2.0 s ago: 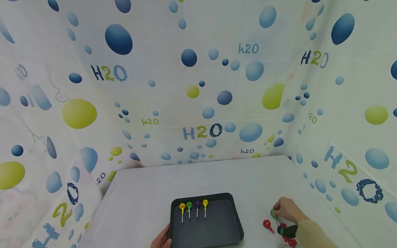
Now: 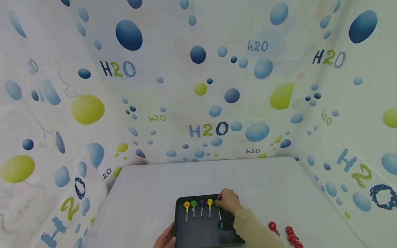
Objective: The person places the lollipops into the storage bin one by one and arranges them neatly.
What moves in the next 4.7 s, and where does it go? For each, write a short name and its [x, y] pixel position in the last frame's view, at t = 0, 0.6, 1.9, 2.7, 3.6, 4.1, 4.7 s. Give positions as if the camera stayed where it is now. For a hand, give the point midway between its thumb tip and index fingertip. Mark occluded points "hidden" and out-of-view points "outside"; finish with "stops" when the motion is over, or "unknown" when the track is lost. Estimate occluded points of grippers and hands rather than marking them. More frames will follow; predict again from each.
red lollipop: [274, 227] [274, 227] [274, 227] [274, 227] [273, 228] [272, 222] [259, 203]
right hand: [212, 201] [212, 202] [249, 196] [283, 216] [266, 226] [266, 220] [253, 202]

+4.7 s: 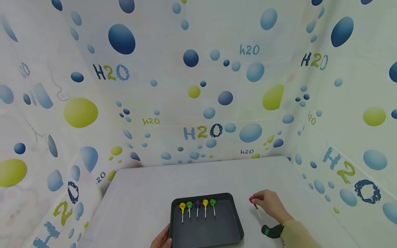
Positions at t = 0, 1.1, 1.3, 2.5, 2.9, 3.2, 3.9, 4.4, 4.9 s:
red lollipop: [254, 202] [224, 203] stops
right hand: [247, 200] [217, 200] [215, 201] [216, 203] [216, 203] [217, 200] [254, 204] [280, 221] [278, 225]

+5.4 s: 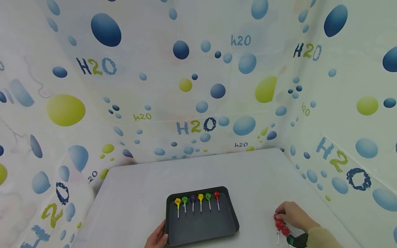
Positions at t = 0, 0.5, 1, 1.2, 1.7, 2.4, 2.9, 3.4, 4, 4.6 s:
red lollipop: [277, 217] [271, 204] [232, 201] [218, 205] [196, 214] [188, 222] stops
right hand: [271, 217] [263, 204] [225, 199] [211, 202] [190, 206] [181, 215] [181, 220] [181, 222] [181, 221] [220, 207]

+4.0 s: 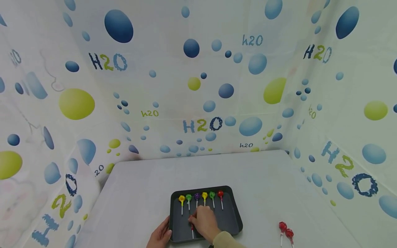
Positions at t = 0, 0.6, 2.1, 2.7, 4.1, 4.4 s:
red lollipop: [282, 228] [282, 228] [282, 226] [276, 215] [204, 220] [203, 220]
right hand: [186, 220] [226, 207] [277, 226] [269, 214] [198, 217] [197, 218]

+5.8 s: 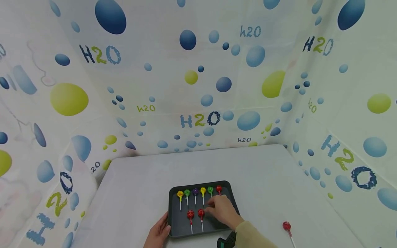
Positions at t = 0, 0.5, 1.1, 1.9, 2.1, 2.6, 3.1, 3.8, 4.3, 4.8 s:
red lollipop: [287, 227] [287, 227] [287, 227] [287, 227] [287, 227] [287, 226] [269, 208] [233, 201] [217, 208] [213, 213]
right hand: [201, 207] [228, 200] [274, 214] [279, 228] [279, 230] [278, 227] [262, 207] [226, 199] [211, 207] [206, 211]

